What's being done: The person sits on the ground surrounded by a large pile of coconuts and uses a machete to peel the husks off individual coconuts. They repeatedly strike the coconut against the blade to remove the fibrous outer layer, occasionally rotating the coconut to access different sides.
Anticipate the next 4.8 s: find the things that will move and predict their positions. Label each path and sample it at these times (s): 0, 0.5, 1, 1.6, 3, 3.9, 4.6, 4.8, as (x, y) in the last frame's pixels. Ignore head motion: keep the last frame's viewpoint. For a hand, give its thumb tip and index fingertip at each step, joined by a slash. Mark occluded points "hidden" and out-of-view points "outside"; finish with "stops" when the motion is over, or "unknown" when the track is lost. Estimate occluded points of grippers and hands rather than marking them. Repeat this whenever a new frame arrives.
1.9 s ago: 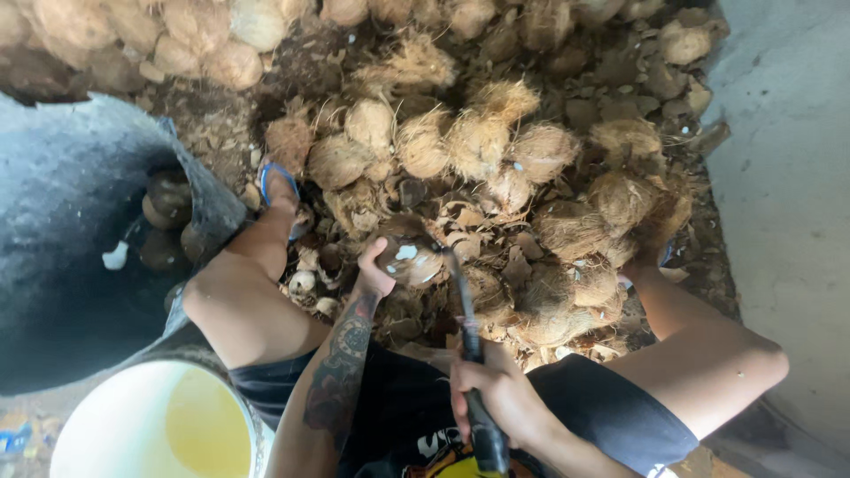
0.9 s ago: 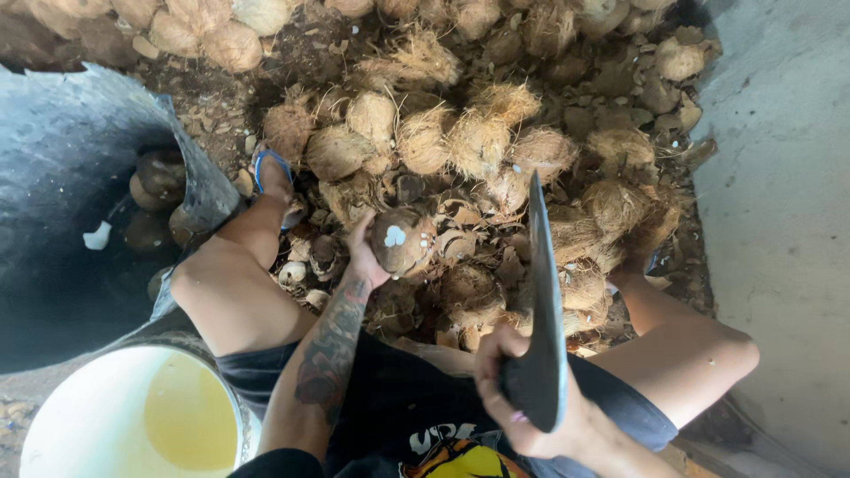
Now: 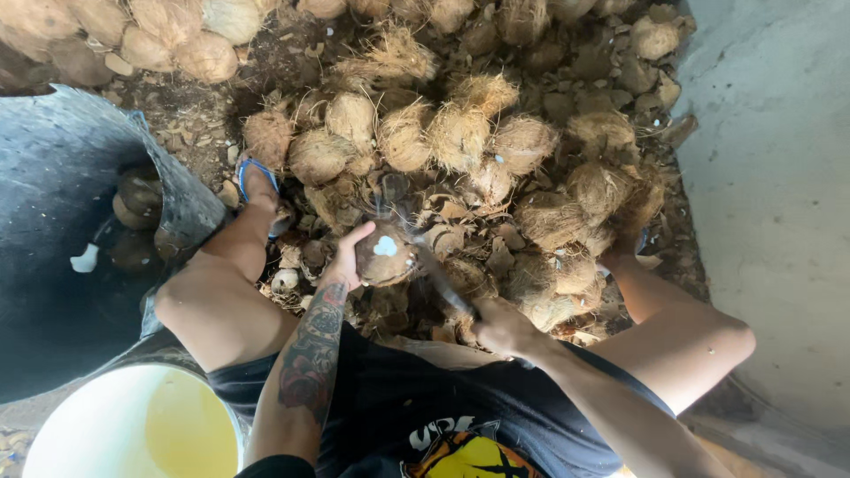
brown dehusked coconut with white nicks: (385, 254) (390, 254) (381, 252) (386, 262) outside outside outside outside
curved machete with black handle: (449, 289) (587, 378) (539, 305) (470, 300) (178, 376) (175, 446) (187, 439) (190, 440)
left hand: (376, 230)/(385, 232) (380, 239)/(373, 228) (354, 233)/(379, 231) (369, 231)/(387, 239) outside outside outside outside
right hand: (483, 343)/(479, 338) (457, 335)/(465, 339) (472, 342)/(478, 351) (461, 346)/(465, 350) outside/(231, 477) (251, 450)/(265, 448) (248, 441)/(256, 443) (245, 441)/(257, 442)

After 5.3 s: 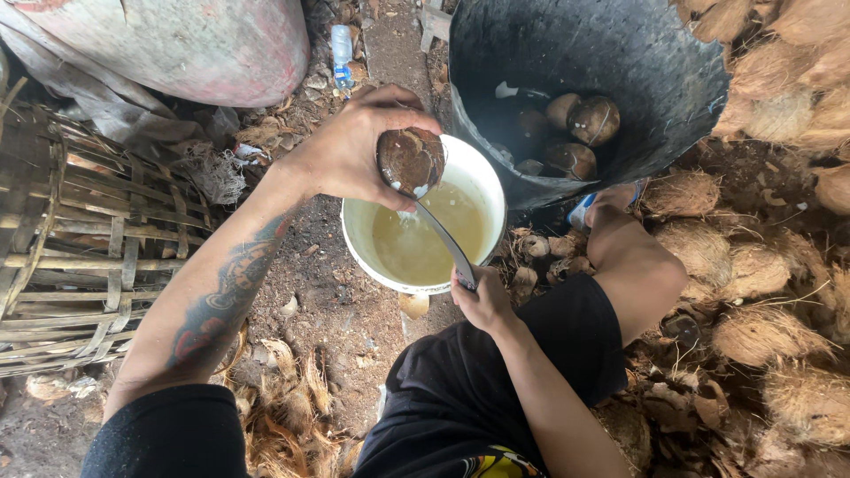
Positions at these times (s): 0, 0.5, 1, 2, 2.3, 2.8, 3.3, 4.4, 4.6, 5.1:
brown dehusked coconut with white nicks: (410, 159) (388, 145) (649, 149) (629, 337) (625, 350) (632, 346) (626, 344) (625, 340) (615, 337) (611, 342)
curved machete with black handle: (448, 240) (475, 233) (722, 378) outside (620, 453) (611, 435) (629, 437) outside outside outside
left hand: (409, 213)/(441, 137) (410, 142)/(394, 107) (628, 75)/(684, 104) (655, 308)/(640, 327) (654, 320)/(644, 332) (651, 317)/(647, 333) (653, 319)/(643, 331) (644, 306)/(649, 326) (641, 313)/(634, 330) (643, 316)/(628, 332)
right hand: (454, 283)/(457, 293) (473, 297)/(474, 297) (622, 380)/(644, 390) outside (584, 458)/(574, 465) (577, 453)/(572, 447) (591, 459)/(582, 459) outside outside outside

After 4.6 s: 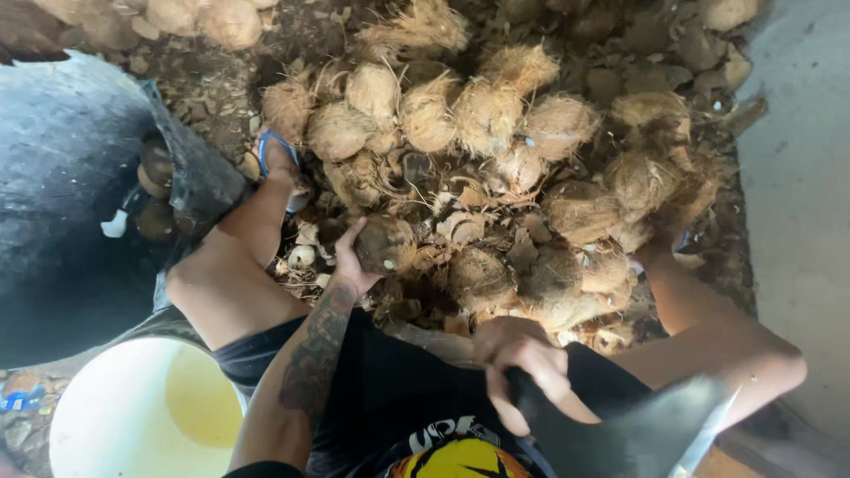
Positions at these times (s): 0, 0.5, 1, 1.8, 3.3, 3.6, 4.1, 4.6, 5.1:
curved machete with black handle: (631, 432) (591, 355) (554, 301) (460, 279) (639, 449) (446, 289) (475, 274) (435, 282) (513, 349)
left hand: (367, 217)/(388, 223) (369, 219)/(389, 227) (367, 217)/(392, 222) (342, 220)/(385, 203) (376, 221)/(398, 227) (374, 218)/(405, 224) (350, 227)/(390, 217) (375, 226)/(387, 216) (360, 224)/(386, 224)
right hand: (485, 356)/(487, 367) (487, 354)/(498, 361) (487, 341)/(499, 369) (447, 351)/(458, 353) (492, 368)/(495, 382) (459, 351)/(460, 350) (457, 346)/(465, 341) (452, 341)/(451, 345) (470, 358)/(466, 361)

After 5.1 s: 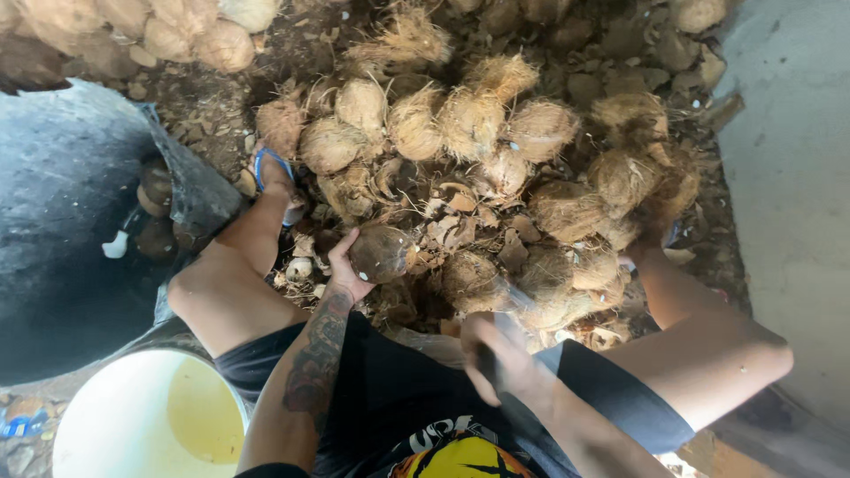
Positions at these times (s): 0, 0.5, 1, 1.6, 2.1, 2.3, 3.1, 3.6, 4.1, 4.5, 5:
brown dehusked coconut with white nicks: (381, 254) (380, 251) (382, 245) (390, 253) (390, 258) (390, 252) (397, 255) (389, 239) (357, 218) (382, 248) (381, 251)
curved machete with black handle: (505, 339) (537, 323) (446, 293) (461, 290) (454, 291) (444, 322) (436, 283) (432, 279) (497, 323) (425, 298) (500, 367)
left hand: (356, 229)/(382, 228) (355, 225)/(381, 221) (349, 226)/(372, 213) (376, 226)/(388, 228) (377, 222)/(390, 226) (379, 218)/(391, 227) (382, 234)/(391, 224) (369, 226)/(386, 221) (328, 212)/(376, 202) (362, 222)/(389, 224) (352, 220)/(383, 218)
right hand: (464, 349)/(460, 353) (460, 363)/(470, 374) (448, 339)/(457, 342) (455, 343)/(458, 345) (457, 338)/(466, 342) (469, 351)/(461, 321) (444, 328)/(441, 323) (444, 326)/(441, 307) (445, 377)/(456, 375) (457, 353)/(450, 317) (465, 356)/(462, 354)

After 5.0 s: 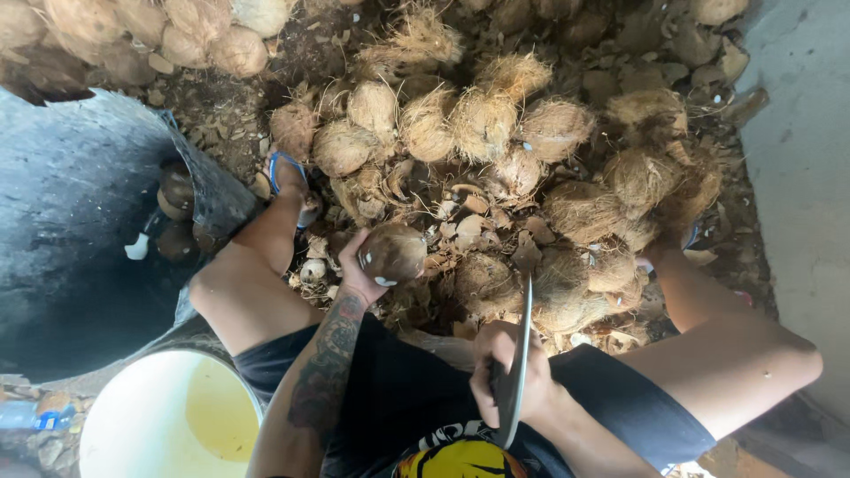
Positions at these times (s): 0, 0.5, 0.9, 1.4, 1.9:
brown dehusked coconut with white nicks: (393, 254) (397, 247) (398, 244) (402, 249) (336, 199)
curved machete with black handle: (515, 372) (447, 309) (490, 231) (534, 182) (490, 210)
left hand: (364, 223)/(394, 221) (374, 219)/(399, 223) (375, 218)/(399, 226) (382, 222)/(401, 228) (285, 182)/(319, 177)
right hand: (479, 361)/(476, 358) (466, 343)/(464, 308) (474, 283)/(487, 268) (511, 227)/(534, 215) (366, 193)/(368, 172)

